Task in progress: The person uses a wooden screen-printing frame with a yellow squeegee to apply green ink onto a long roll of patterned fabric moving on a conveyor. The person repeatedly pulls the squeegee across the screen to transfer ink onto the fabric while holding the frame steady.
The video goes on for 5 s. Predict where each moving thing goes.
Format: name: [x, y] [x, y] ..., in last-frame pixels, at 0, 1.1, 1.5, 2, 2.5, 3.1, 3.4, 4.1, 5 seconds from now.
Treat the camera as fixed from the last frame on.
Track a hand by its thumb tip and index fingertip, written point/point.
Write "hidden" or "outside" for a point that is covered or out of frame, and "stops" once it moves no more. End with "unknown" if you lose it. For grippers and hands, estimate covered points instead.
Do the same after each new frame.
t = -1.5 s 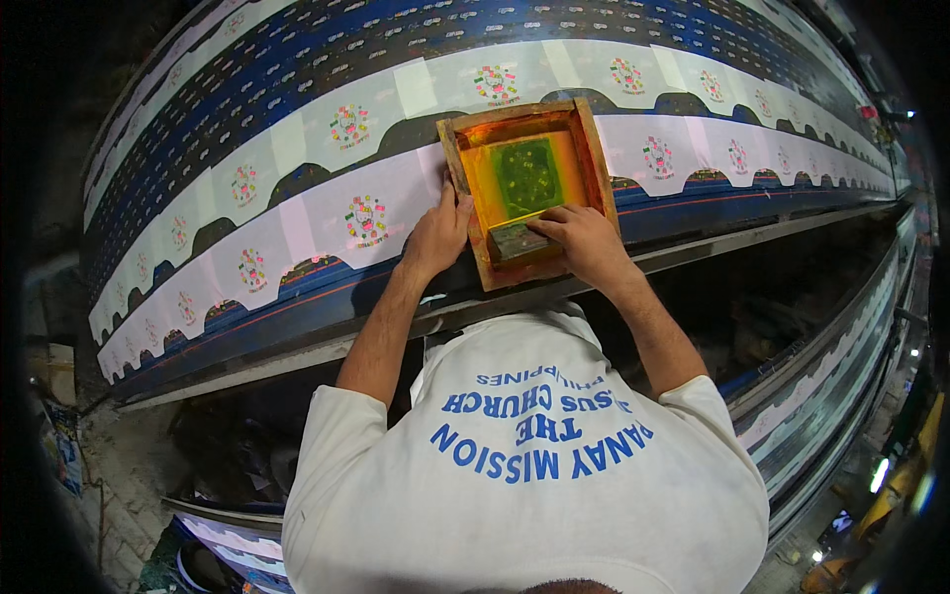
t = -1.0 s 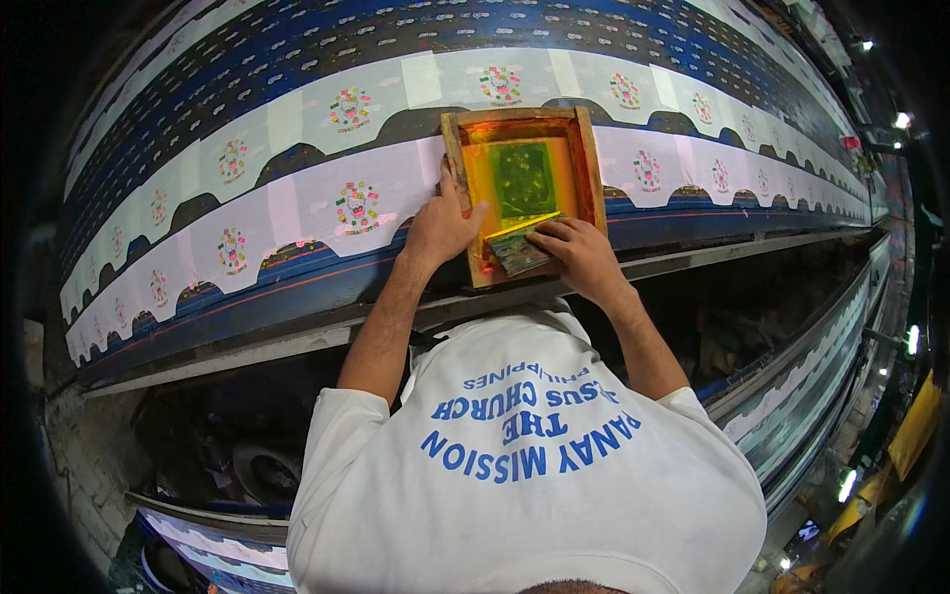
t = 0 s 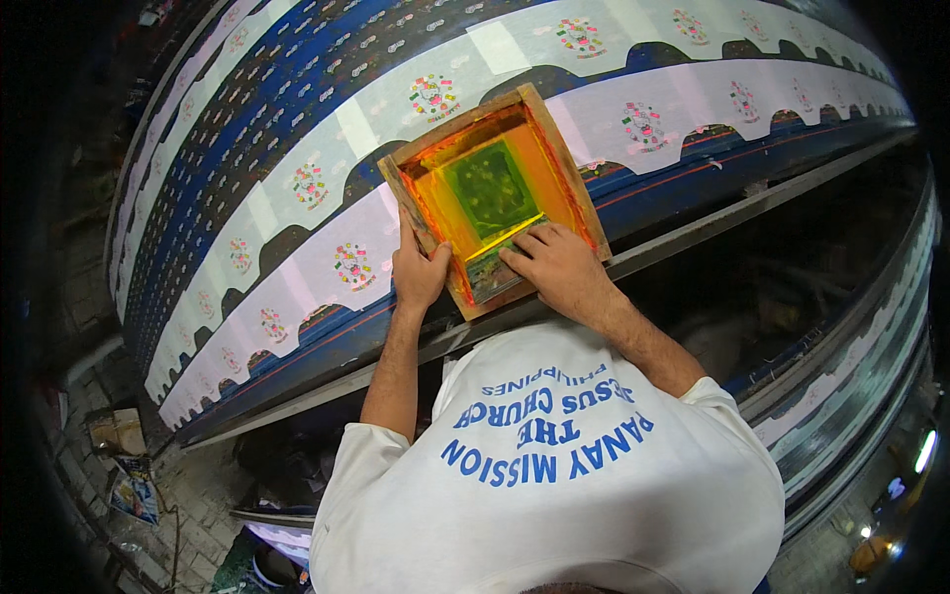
wooden screen-printing frame: [493, 199] [502, 204] [503, 201] [499, 194] [591, 153] [630, 141] [626, 146] [641, 145] [644, 137]
squeegee with yellow blade: [506, 257] [489, 200] [474, 153] [519, 242] [616, 203] [657, 185] [667, 200] [617, 97] [667, 180]
left hand: [445, 243]/[399, 203] [459, 241]/[411, 200] [460, 234]/[410, 194] [452, 230]/[407, 196] [536, 198]/[481, 153] [580, 181]/[532, 138] [586, 181]/[534, 136] [602, 176]/[544, 132] [602, 178]/[543, 134]
right hand: [534, 274]/[507, 253] [531, 208]/[494, 188] [513, 152]/[479, 138] [554, 258]/[520, 232] [641, 227]/[621, 200] [681, 200]/[660, 176] [688, 215]/[668, 190] [649, 95]/[622, 81] [695, 198]/[671, 169]

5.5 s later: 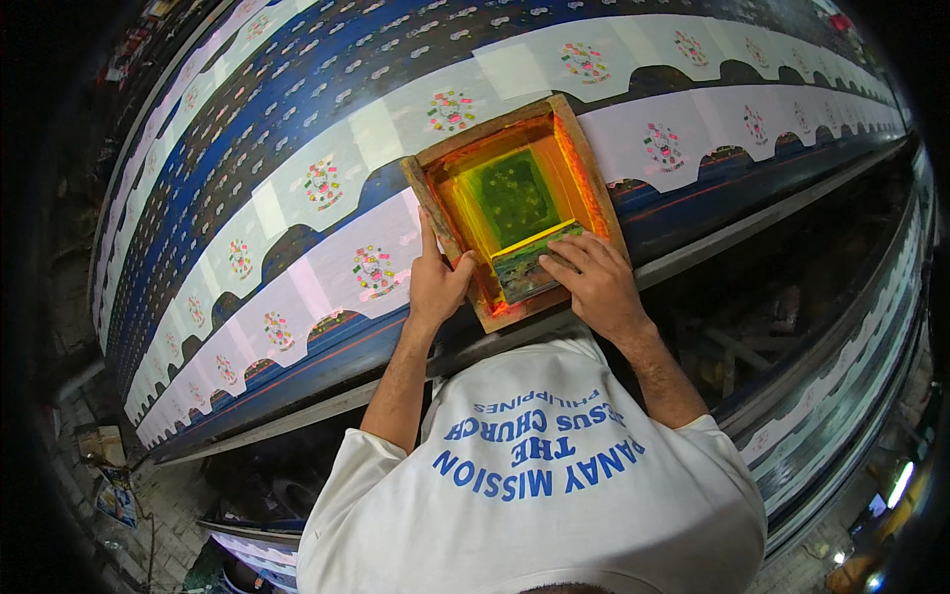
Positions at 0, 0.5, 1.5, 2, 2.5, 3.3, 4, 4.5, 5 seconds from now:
wooden screen-printing frame: [514, 209] [521, 208] [534, 206] [530, 212] [520, 213] [560, 190] [636, 162] [641, 161] [650, 159]
squeegee with yellow blade: [537, 263] [545, 259] [503, 177] [538, 233] [541, 224] [593, 242] [680, 211] [679, 200] [644, 119]
left hand: [467, 256]/[415, 209] [474, 252]/[428, 209] [484, 246]/[457, 222] [469, 252]/[456, 231] [469, 248]/[434, 219] [505, 234]/[447, 186] [602, 192]/[556, 144] [607, 194]/[565, 146] [616, 186]/[569, 144]
right hand: [570, 277]/[546, 258] [573, 270]/[552, 251] [549, 169]/[510, 161] [584, 239]/[544, 222] [581, 229]/[551, 211] [624, 252]/[595, 231] [702, 223]/[682, 203] [700, 213]/[683, 195] [674, 116]/[648, 105]

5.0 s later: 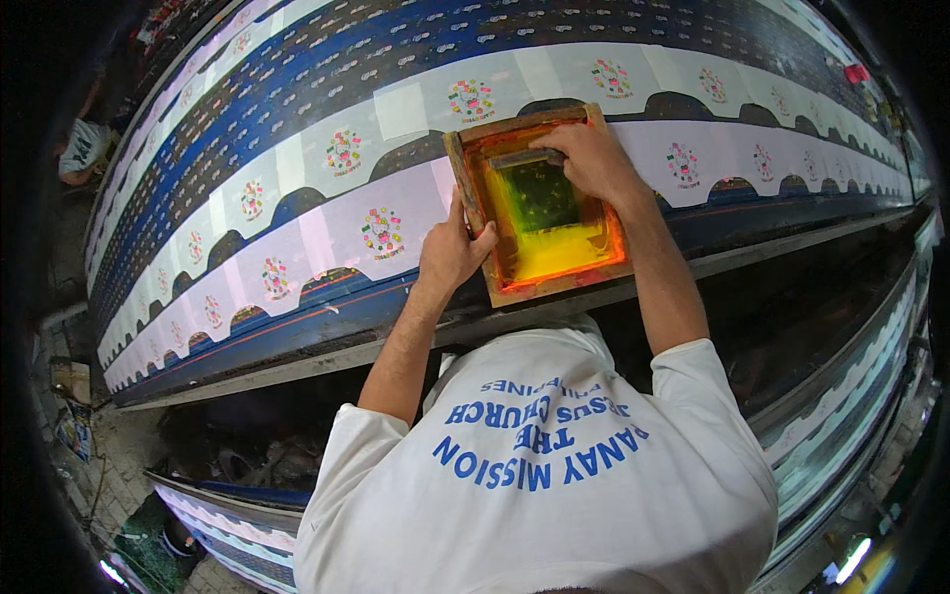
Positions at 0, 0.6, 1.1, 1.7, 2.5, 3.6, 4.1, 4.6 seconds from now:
wooden screen-printing frame: [537, 202] [536, 202] [648, 174] [674, 175] [680, 186] [751, 171] [737, 170] [751, 174]
squeegee with yellow blade: [528, 159] [547, 250] [663, 226] [686, 224] [673, 142] [760, 209] [766, 209] [753, 151]
left hand: [491, 229]/[452, 184] [488, 236]/[447, 189] [601, 206]/[559, 150] [625, 198]/[598, 151] [640, 206]/[605, 158] [718, 183]/[694, 135] [721, 185]/[692, 143] [730, 187]/[699, 138]
right hand: [564, 156]/[536, 144] [584, 260]/[556, 240] [688, 241]/[670, 219] [702, 239]/[688, 217] [705, 146]/[680, 131] [772, 220]/[762, 203] [777, 222]/[768, 204] [771, 157]/[757, 143]

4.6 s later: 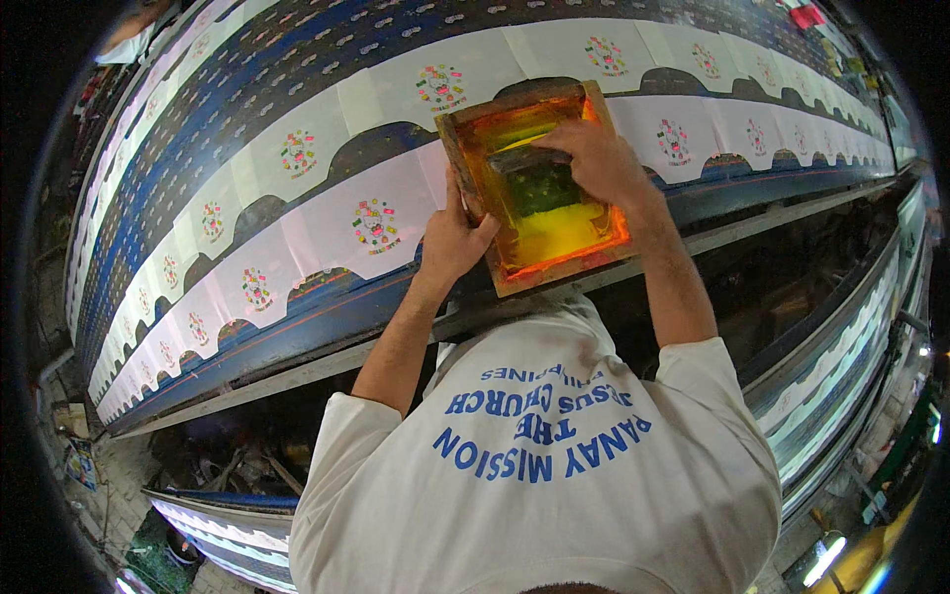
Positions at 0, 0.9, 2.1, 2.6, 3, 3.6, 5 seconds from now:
wooden screen-printing frame: [537, 186] [561, 171] [645, 156] [661, 155] [664, 153] [662, 155] [732, 147]
squeegee with yellow blade: [530, 154] [573, 229] [689, 215] [660, 135] [648, 112] [678, 193] [762, 176]
left hand: [492, 216]/[441, 163] [504, 217]/[454, 164] [612, 182]/[580, 134] [624, 177]/[587, 125] [631, 176]/[579, 134] [620, 179]/[578, 134] [720, 163]/[687, 122]
right hand: [566, 154]/[540, 139] [603, 246]/[583, 218] [701, 227]/[691, 206] [686, 150]/[668, 128] [681, 122]/[659, 106] [703, 209]/[686, 183] [774, 187]/[767, 170]

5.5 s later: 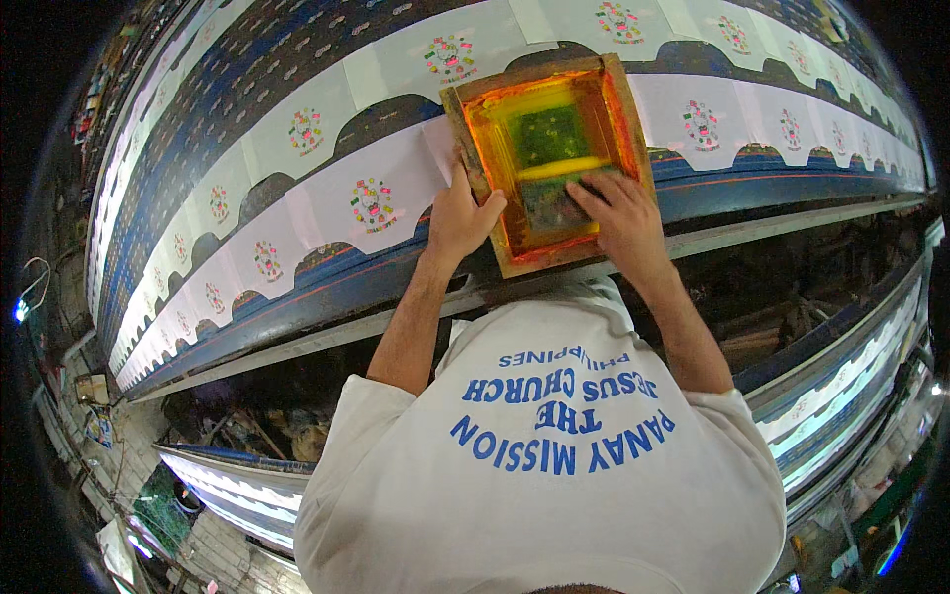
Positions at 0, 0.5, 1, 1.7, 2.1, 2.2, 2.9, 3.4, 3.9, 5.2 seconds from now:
wooden screen-printing frame: [549, 163] [552, 163] [553, 162] [667, 138] [694, 139] [695, 139] [690, 145] [688, 137] [688, 141] [698, 143]
squeegee with yellow blade: [564, 195] [529, 108] [564, 208] [681, 192] [711, 188] [711, 184] [672, 93] [701, 185] [698, 167] [696, 97]
left hand: [498, 193]/[462, 144] [501, 191]/[456, 141] [503, 191]/[466, 145] [614, 162]/[589, 115] [641, 159]/[616, 116] [640, 159]/[611, 115] [651, 161]/[607, 111] [638, 146]/[609, 113] [643, 144]/[615, 127] [655, 149]/[620, 114]
right hand: [604, 211]/[574, 183] [574, 112]/[538, 92] [601, 218]/[573, 191] [704, 212]/[691, 179] [728, 207]/[718, 180] [730, 204]/[719, 174] [707, 111]/[684, 90] [719, 209]/[702, 183] [726, 180]/[707, 155] [714, 107]/[699, 93]

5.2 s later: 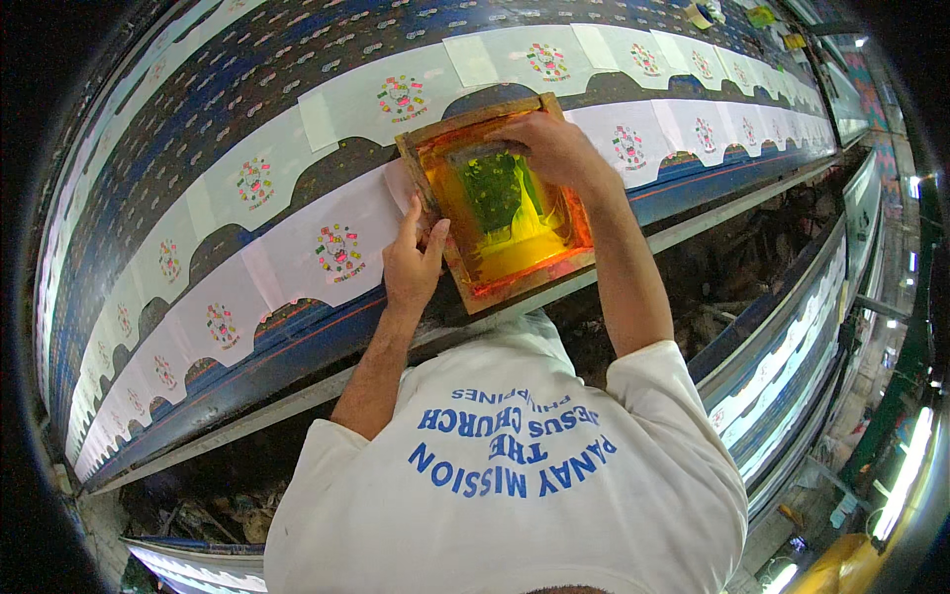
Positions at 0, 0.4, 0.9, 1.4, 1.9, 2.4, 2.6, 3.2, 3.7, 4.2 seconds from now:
wooden screen-printing frame: [497, 200] [500, 200] [546, 175] [618, 158] [601, 158] [606, 158] [610, 160] [618, 158] [657, 141] [689, 140]
squeegee with yellow blade: [487, 151] [515, 239] [565, 214] [640, 190] [642, 195] [611, 137] [609, 125] [639, 198] [680, 182] [712, 172]
left hand: [446, 224]/[410, 196] [450, 223]/[403, 197] [486, 212]/[447, 162] [570, 181]/[538, 140] [571, 180]/[542, 139] [579, 179]/[541, 138] [582, 179]/[546, 144] [577, 182]/[539, 144] [623, 167]/[588, 121] [659, 159]/[631, 119]
right hand: [508, 156]/[491, 145] [547, 249]/[523, 224] [595, 232]/[573, 205] [655, 206]/[644, 184] [662, 209]/[647, 190] [632, 146]/[616, 128] [631, 124]/[614, 112] [660, 209]/[643, 187] [692, 195]/[683, 175] [722, 183]/[713, 169]

